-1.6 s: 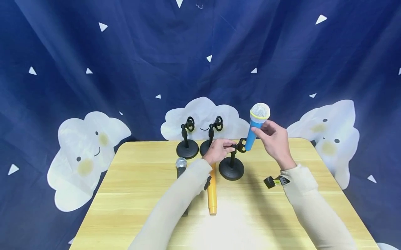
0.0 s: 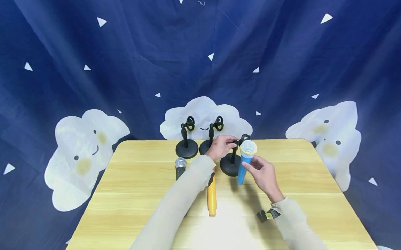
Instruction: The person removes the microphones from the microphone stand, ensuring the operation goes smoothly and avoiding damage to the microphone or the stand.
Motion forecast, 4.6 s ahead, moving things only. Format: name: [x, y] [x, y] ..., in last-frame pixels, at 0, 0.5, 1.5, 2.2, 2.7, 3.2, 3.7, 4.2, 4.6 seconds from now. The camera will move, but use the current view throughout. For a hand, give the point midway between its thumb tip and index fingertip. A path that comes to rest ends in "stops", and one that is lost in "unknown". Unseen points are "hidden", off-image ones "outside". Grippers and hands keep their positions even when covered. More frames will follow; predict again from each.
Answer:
blue toy microphone: [245, 162] [242, 169] [240, 173] [238, 176] [236, 178] [237, 179] [237, 180] stops
black microphone stand: [234, 156] [234, 155] [234, 152] [235, 150] [236, 149] [235, 147] stops
left hand: [237, 142] [237, 141] [237, 138] [238, 136] [238, 135] [238, 134] stops
right hand: [244, 162] [241, 168] [239, 169] [237, 171] [235, 173] [236, 174] [236, 175] stops

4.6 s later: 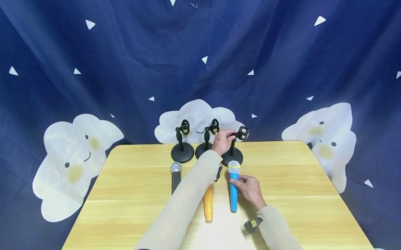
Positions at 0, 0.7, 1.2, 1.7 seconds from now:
left hand: [235, 133] [234, 134] [231, 136] [225, 141]

